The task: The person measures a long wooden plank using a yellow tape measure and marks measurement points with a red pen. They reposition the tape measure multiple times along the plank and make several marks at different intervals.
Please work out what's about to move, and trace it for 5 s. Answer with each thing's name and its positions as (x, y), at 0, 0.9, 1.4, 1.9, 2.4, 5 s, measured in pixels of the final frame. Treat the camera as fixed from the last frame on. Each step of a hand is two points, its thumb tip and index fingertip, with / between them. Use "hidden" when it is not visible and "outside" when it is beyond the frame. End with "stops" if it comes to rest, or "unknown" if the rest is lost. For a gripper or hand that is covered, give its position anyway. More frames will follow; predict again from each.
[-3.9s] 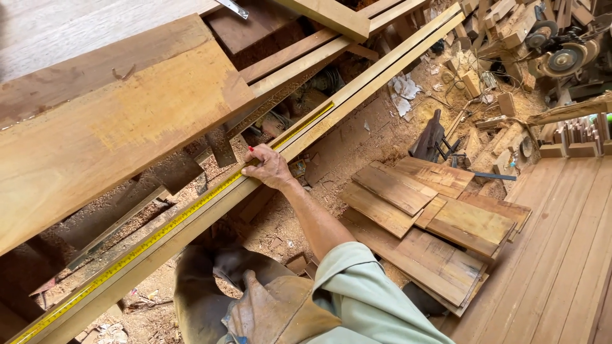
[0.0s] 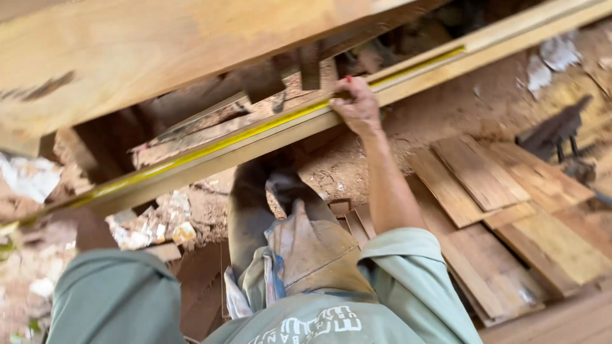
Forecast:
yellow tape measure: (247, 135) (234, 143) (232, 142) (211, 151) (205, 152) (232, 137)
red pen: (348, 84) (349, 86) (350, 85) (349, 88) (354, 85) (353, 98)
left hand: (26, 217)/(12, 229) (36, 229)/(12, 237) (51, 260)/(26, 251) (43, 231)/(26, 238) (63, 246)/(33, 245) unknown
right hand: (333, 100)/(333, 92) (327, 101)/(334, 93) (330, 102)/(333, 93) (327, 105)/(329, 94) (332, 103)/(335, 92) (340, 100)/(346, 89)

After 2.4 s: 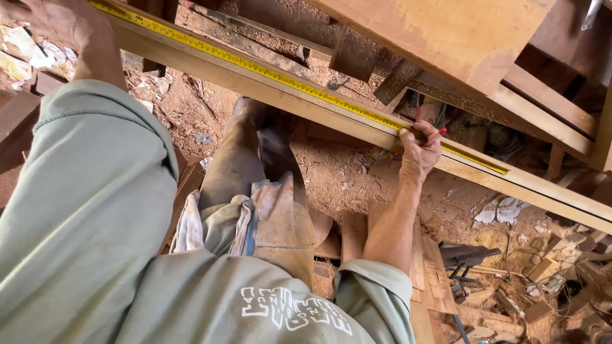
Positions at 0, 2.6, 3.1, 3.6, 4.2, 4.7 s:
yellow tape measure: (270, 75) (301, 83) (282, 82) (227, 61) (191, 48) (168, 40)
red pen: (435, 136) (422, 143) (411, 142) (324, 104) (342, 104) (333, 99)
right hand: (404, 132)/(416, 127) (411, 135)/(424, 132) (399, 133)/(414, 132) (316, 99)/(326, 90) (318, 103)/(323, 96) (308, 100)/(315, 94)

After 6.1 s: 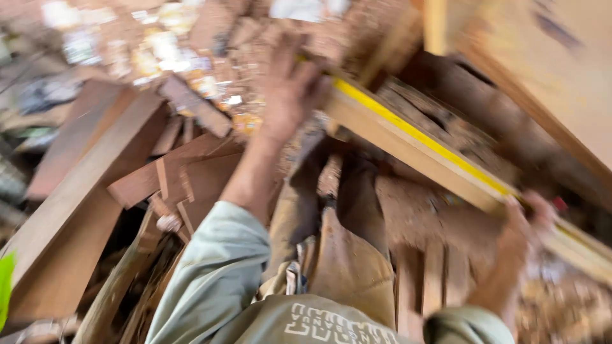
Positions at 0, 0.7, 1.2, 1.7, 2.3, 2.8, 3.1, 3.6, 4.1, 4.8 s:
yellow tape measure: (426, 140) (441, 155) (479, 182) (490, 191) (508, 203) (503, 200) (507, 202) (514, 206) stops
red pen: (549, 205) (538, 214) (585, 248) (591, 252) (600, 260) (610, 280) (583, 283) (563, 272) (567, 272) (562, 269)
right hand: (510, 199)/(527, 196) (517, 204)/(527, 205) (572, 239)/(587, 239) (571, 243)/(584, 244) (582, 248)/(592, 248) (604, 266)/(606, 261) (605, 293)/(575, 260) (554, 251)/(566, 259) (561, 253)/(569, 256) (555, 248)/(564, 255)

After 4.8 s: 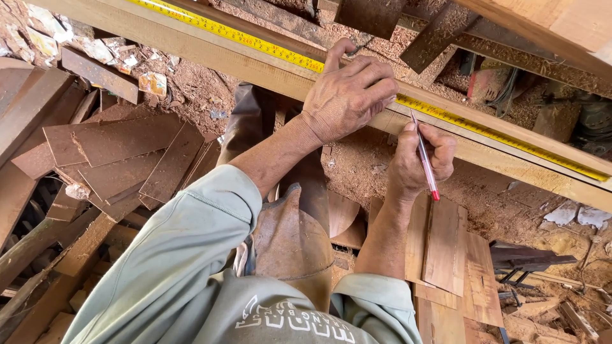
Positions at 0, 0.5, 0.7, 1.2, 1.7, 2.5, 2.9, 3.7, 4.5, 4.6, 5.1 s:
yellow tape measure: (279, 52) (279, 52) (280, 53) (280, 52) (280, 52) (266, 50) (239, 37) (260, 49) (275, 53) stops
red pen: (425, 156) (424, 155) (423, 154) (424, 155) (423, 155) (424, 159) (423, 154) (420, 164) (412, 154) stops
left hand: (390, 88)/(392, 90) (393, 86)/(390, 91) (393, 88)/(389, 90) (395, 89)/(392, 90) (397, 90)/(393, 90) (383, 88)/(387, 91) (375, 90)/(388, 91) (383, 105)/(385, 97) (391, 92)/(384, 92) stops
right hand: (414, 126)/(422, 131) (415, 128)/(421, 130) (415, 126)/(421, 130) (413, 125)/(420, 131) (412, 125)/(419, 131) (417, 128)/(417, 129) (416, 129)/(418, 127) (406, 131)/(411, 127) (404, 124)/(407, 131) stops

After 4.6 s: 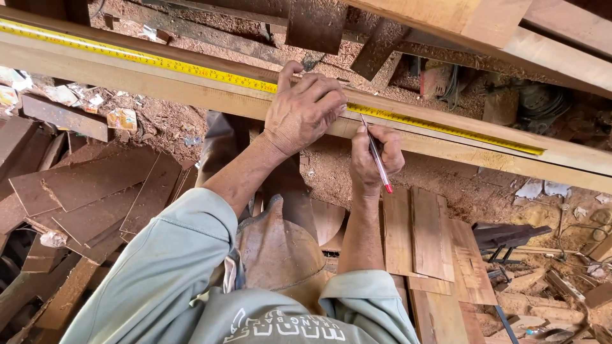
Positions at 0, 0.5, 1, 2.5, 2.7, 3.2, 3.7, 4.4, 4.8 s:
left hand: (344, 97)/(341, 100) (344, 98)/(341, 102) (345, 96)/(340, 102) (334, 105)/(340, 97) (346, 100)/(341, 98) (345, 97)/(343, 96) stops

